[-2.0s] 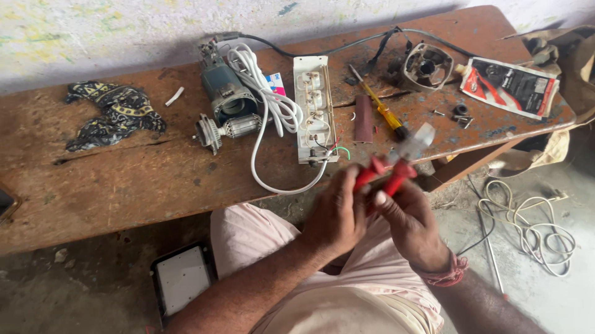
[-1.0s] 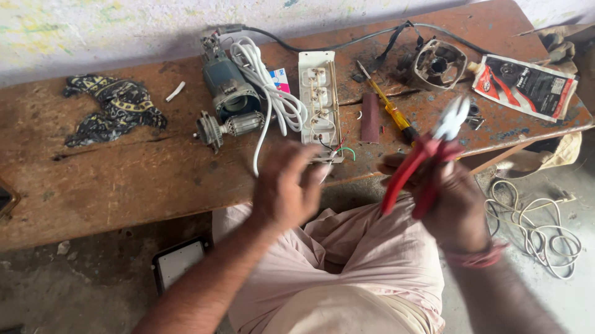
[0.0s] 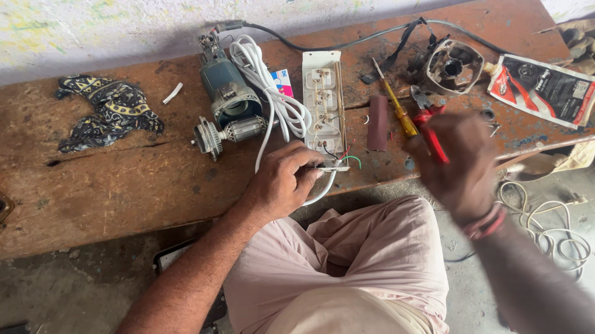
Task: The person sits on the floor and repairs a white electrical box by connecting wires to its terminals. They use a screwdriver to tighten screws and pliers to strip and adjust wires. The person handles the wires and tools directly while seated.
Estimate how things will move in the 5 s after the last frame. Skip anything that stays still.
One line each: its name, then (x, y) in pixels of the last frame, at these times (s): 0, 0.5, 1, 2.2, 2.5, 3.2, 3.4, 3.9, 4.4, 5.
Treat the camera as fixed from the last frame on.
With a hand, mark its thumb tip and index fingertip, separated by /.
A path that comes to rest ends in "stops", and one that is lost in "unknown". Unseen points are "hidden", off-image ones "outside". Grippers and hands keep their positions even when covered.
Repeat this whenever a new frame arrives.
red-handled pliers: (430, 121) (440, 129) stops
white electrical socket box: (324, 109) (327, 109) (353, 113) (360, 113) (362, 114) (358, 110) stops
left hand: (319, 174)/(320, 162) (314, 171)/(311, 167) (293, 145)/(295, 133) (315, 144)/(314, 125) (316, 157)/(320, 121) (327, 148)/(324, 144) (333, 148)/(326, 145) (320, 141)/(318, 138) (311, 147)/(306, 141) (298, 147)/(295, 134)
right hand: (410, 143)/(427, 129) (340, 179)/(339, 165) (332, 196)/(321, 177) (329, 147)/(336, 131) (333, 147)/(332, 138) (336, 134)/(348, 143) (352, 123)/(369, 146) (328, 150)/(341, 127) (325, 150)/(328, 141) (327, 147)/(327, 138)

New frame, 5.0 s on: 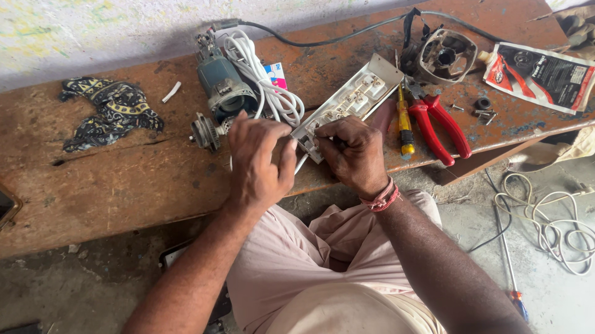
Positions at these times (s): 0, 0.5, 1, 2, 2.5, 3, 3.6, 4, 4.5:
left hand: (292, 143)/(289, 129) (297, 156)/(292, 135) (294, 159)/(291, 137) stops

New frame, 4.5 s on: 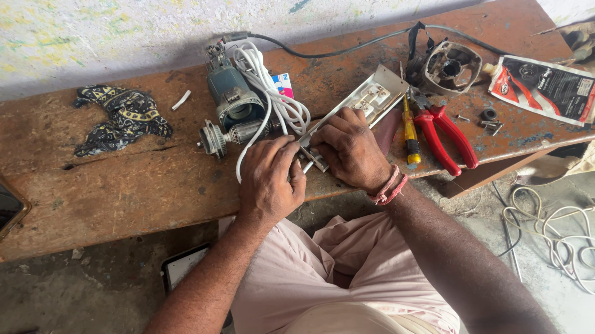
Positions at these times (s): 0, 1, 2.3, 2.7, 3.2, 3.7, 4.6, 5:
left hand: (296, 165)/(295, 142) (334, 167)/(326, 142) (328, 157)/(329, 150) (333, 153)/(331, 146) (337, 156)/(334, 144) (336, 155)/(340, 143) (324, 152)/(319, 150) (317, 144)/(311, 143)
right hand: (317, 150)/(316, 143) (341, 149)/(348, 145) (352, 155)/(359, 138) (343, 147)/(354, 143) (347, 143)/(359, 140) (350, 139)/(361, 137) (327, 156)/(332, 145) (328, 148)/(330, 142)

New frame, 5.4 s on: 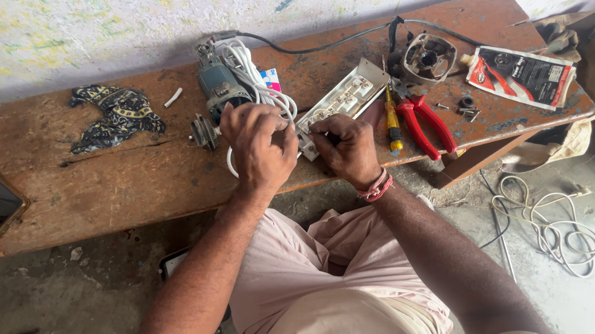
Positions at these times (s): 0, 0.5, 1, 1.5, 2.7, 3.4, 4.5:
white electrical socket box: (340, 108) (339, 107) (336, 105) (336, 105) (331, 108) stops
left hand: (291, 129)/(282, 128) (288, 151)/(285, 133) (288, 151)/(284, 131) (288, 152)/(284, 132) (286, 154)/(283, 135) stops
right hand: (314, 138)/(315, 130) (312, 138)/(308, 131) (317, 141)/(312, 133) (318, 140)/(313, 135) (308, 134)/(301, 127) (303, 139)/(297, 133) (302, 142)/(296, 135)

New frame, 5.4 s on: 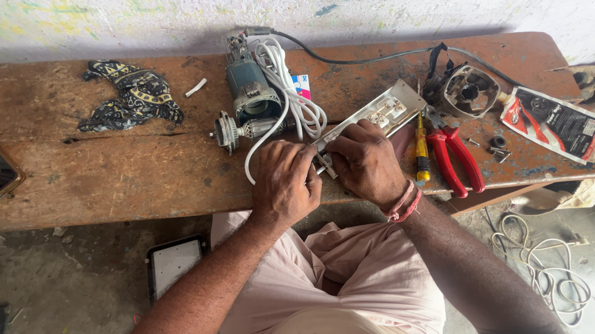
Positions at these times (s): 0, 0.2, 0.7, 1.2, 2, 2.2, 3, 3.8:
left hand: (311, 169)/(312, 146) (310, 170)/(313, 146) (310, 170)/(313, 146) (310, 169)/(313, 146) (311, 170)/(312, 147) (310, 169)/(313, 147) (309, 165)/(314, 142) (315, 150)/(306, 151)
right hand: (336, 157)/(330, 150) (336, 156)/(331, 149) (336, 156)/(331, 150) (335, 154)/(330, 150) (332, 158)/(328, 150) (332, 154)/(330, 149) (335, 158)/(344, 151) (338, 158)/(347, 154)

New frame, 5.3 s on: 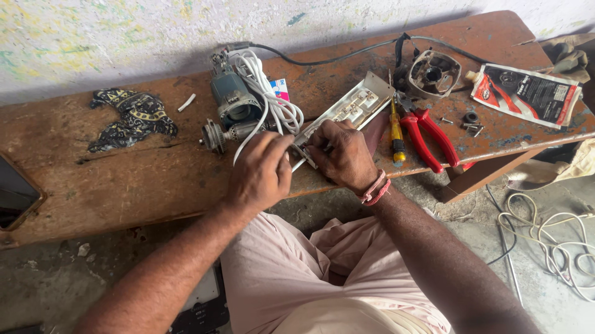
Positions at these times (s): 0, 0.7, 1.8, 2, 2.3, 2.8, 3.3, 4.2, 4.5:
left hand: (285, 157)/(289, 139) (298, 140)/(295, 139) (298, 159)/(298, 119) (300, 157)/(300, 120) (300, 158)/(296, 113) (300, 153)/(287, 105) (300, 154)/(281, 105) stops
right hand: (310, 150)/(320, 143) (310, 149)/(321, 144) (311, 147)/(321, 142) (313, 147)/(321, 144) (311, 140)/(320, 140) (311, 148)/(313, 135) (308, 149)/(306, 134) (301, 150)/(295, 135) (303, 142)/(302, 134)

